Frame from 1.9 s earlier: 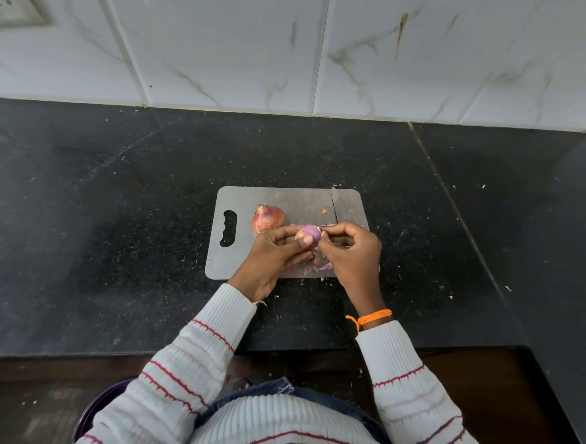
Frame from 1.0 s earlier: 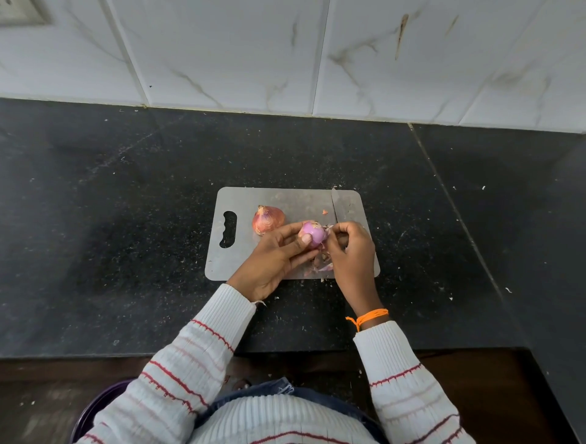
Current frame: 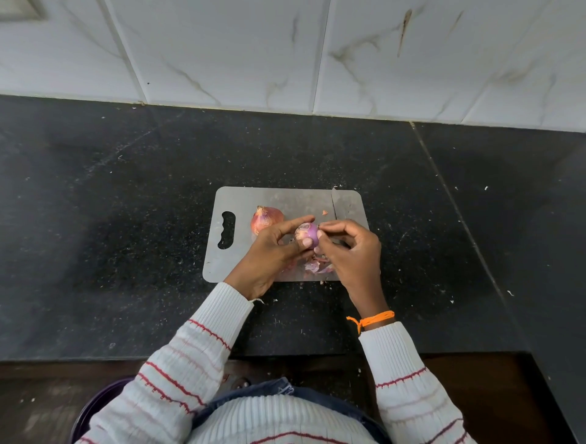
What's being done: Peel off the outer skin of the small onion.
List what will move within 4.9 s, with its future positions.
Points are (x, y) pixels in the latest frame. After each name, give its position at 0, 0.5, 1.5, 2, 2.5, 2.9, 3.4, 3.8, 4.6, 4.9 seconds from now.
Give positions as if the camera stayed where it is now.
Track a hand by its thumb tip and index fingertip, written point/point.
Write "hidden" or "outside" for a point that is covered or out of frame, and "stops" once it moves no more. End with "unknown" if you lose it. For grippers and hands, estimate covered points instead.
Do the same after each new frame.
left hand: (311, 242)/(317, 219) (314, 241)/(318, 221) (317, 245)/(316, 226) (314, 247)/(318, 220) (313, 248)/(317, 222) (313, 250)/(315, 229) (304, 235)/(311, 227) (303, 239)/(312, 233) (300, 231)/(315, 234) (296, 232)/(312, 236)
right hand: (318, 234)/(319, 226) (322, 232)/(322, 227) (326, 229)/(323, 230) (332, 239)/(330, 234) (322, 223)/(321, 222) (326, 230)/(322, 231) (325, 228)/(322, 222) (321, 239)/(324, 233) (324, 235)/(326, 238) (333, 247)/(329, 240)

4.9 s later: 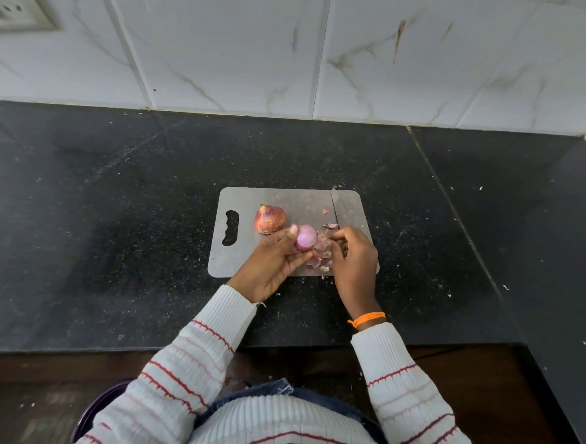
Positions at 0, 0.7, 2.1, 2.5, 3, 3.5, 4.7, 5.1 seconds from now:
small purple onion: (305, 237) (317, 234) stops
left hand: (298, 227)/(313, 231) (312, 240)/(312, 221) (305, 231)/(311, 223) (302, 233)/(305, 227) (302, 230)/(308, 214) (312, 233)/(316, 224) (310, 233)/(309, 227) (305, 234)/(306, 231)
right hand: (334, 242)/(330, 236) (325, 230)/(317, 231) (314, 244)/(318, 216) (329, 234)/(316, 223) (317, 240)/(323, 215) (308, 247)/(317, 219) stops

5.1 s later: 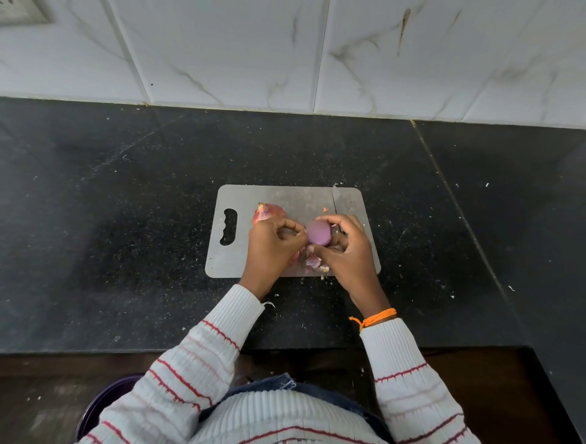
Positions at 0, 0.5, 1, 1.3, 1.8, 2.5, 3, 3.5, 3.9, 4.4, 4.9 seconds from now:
small purple onion: (319, 233) (321, 231) (326, 230) (327, 236) (330, 235) (324, 240) (317, 241) (321, 238) (316, 230) (312, 234) (311, 234)
left hand: (303, 234)/(305, 231) (302, 224)/(305, 225) (307, 235)/(306, 234) (311, 238)/(309, 236) (296, 237)/(306, 230) (318, 241)/(320, 225) (301, 223)/(305, 223) (308, 223)/(303, 232) (312, 232)/(313, 213) (320, 248)/(316, 215) (319, 250)/(315, 215)
right hand: (304, 248)/(316, 221) (320, 240)/(324, 216) (332, 229)/(321, 221) (340, 227)/(316, 231) (344, 230)/(324, 230) (335, 231)/(319, 229) (328, 232)/(313, 234) (328, 233)/(314, 226) (323, 236)/(316, 217) (318, 235)/(320, 225) (321, 233)/(321, 226)

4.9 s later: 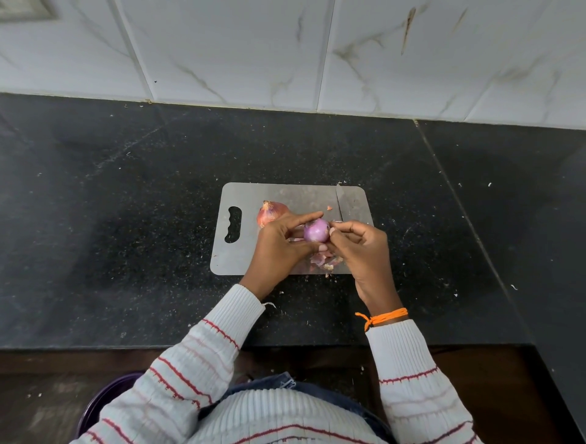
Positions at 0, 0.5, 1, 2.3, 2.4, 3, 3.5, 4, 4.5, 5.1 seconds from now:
left hand: (325, 248)/(321, 213) (326, 245)/(319, 212) (327, 246)/(321, 216) (331, 246)/(318, 223) (332, 246)/(314, 222) (310, 225)/(318, 225) (315, 238)/(321, 218) (317, 245)/(318, 219) (315, 244)/(317, 224) (321, 244)/(311, 217)
right hand: (327, 231)/(327, 224) (326, 229)/(325, 223) (333, 230)/(327, 224) (343, 220)/(334, 225) (331, 223)/(329, 224) (339, 225)/(338, 235) (319, 231)/(314, 216) (319, 240)/(318, 227) (319, 237)/(317, 225) (324, 226)/(323, 223)

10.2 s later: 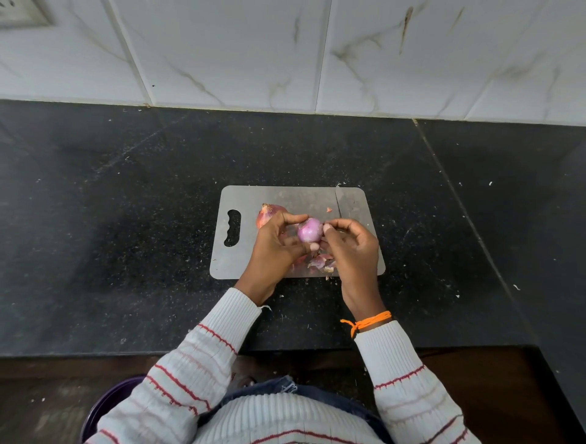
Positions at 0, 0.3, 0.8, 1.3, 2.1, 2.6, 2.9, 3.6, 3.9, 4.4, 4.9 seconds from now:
left hand: (315, 249)/(306, 221) (318, 252)/(308, 223) (312, 233)/(315, 227) (313, 232)/(322, 236) (302, 222)/(322, 233) (304, 223)/(325, 241) (299, 226)/(318, 224) (317, 251)/(322, 216) (308, 241)/(318, 221) (314, 253)/(319, 223) (319, 256)/(325, 228)
right hand: (324, 229)/(324, 224) (324, 235)/(325, 225) (321, 231)/(324, 214) (334, 222)/(328, 222) (315, 237)/(318, 224) (330, 222)/(330, 225) (340, 231)/(333, 225) (318, 246)/(322, 217) (315, 248)/(317, 224) (315, 242)/(316, 229) (317, 250)/(319, 239)

